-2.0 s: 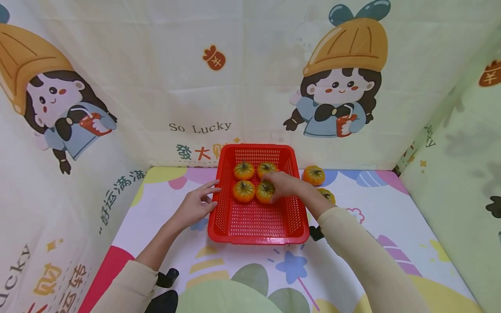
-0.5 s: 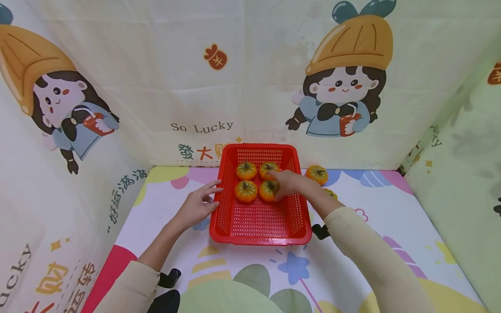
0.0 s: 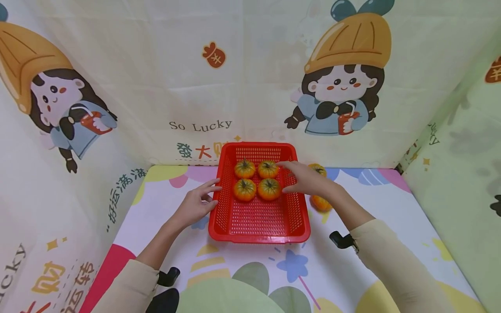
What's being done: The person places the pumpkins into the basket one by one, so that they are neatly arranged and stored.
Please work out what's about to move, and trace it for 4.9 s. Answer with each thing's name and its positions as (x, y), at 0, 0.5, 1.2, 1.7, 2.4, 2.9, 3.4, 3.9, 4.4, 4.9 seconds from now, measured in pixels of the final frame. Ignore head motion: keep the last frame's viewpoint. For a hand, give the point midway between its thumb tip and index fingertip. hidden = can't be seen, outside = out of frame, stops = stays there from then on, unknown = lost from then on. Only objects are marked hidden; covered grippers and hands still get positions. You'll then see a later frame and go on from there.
small orange pumpkin: (321, 202) (321, 202) (321, 202) (323, 199) (324, 195) (317, 184) (290, 188) (264, 200) (253, 209) (247, 216)
right hand: (280, 179) (305, 181) (326, 196) (324, 198) (325, 195) (320, 187) (291, 192) (264, 204) (251, 211) (245, 220)

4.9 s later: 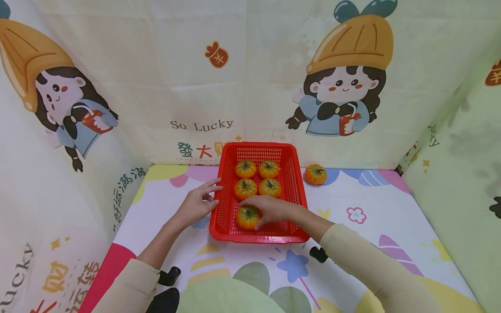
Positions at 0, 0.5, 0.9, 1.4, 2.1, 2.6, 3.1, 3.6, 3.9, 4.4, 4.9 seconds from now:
right hand: (246, 219) (243, 219) (241, 219) (244, 218) (273, 198) (304, 184) (320, 171) stops

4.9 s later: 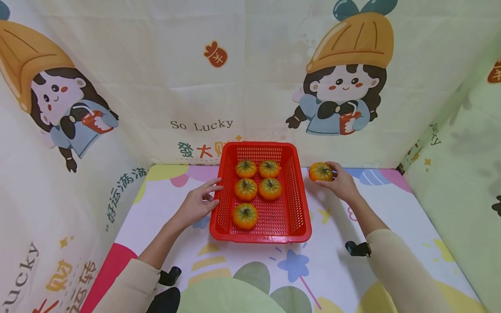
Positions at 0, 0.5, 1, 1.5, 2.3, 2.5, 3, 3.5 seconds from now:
small orange pumpkin: (321, 173) (317, 172) (305, 177) (288, 185) (272, 207) (271, 211) (271, 216) (270, 217)
right hand: (322, 172) (318, 171) (304, 179) (286, 189) (269, 211) (268, 214) (268, 221) (268, 220)

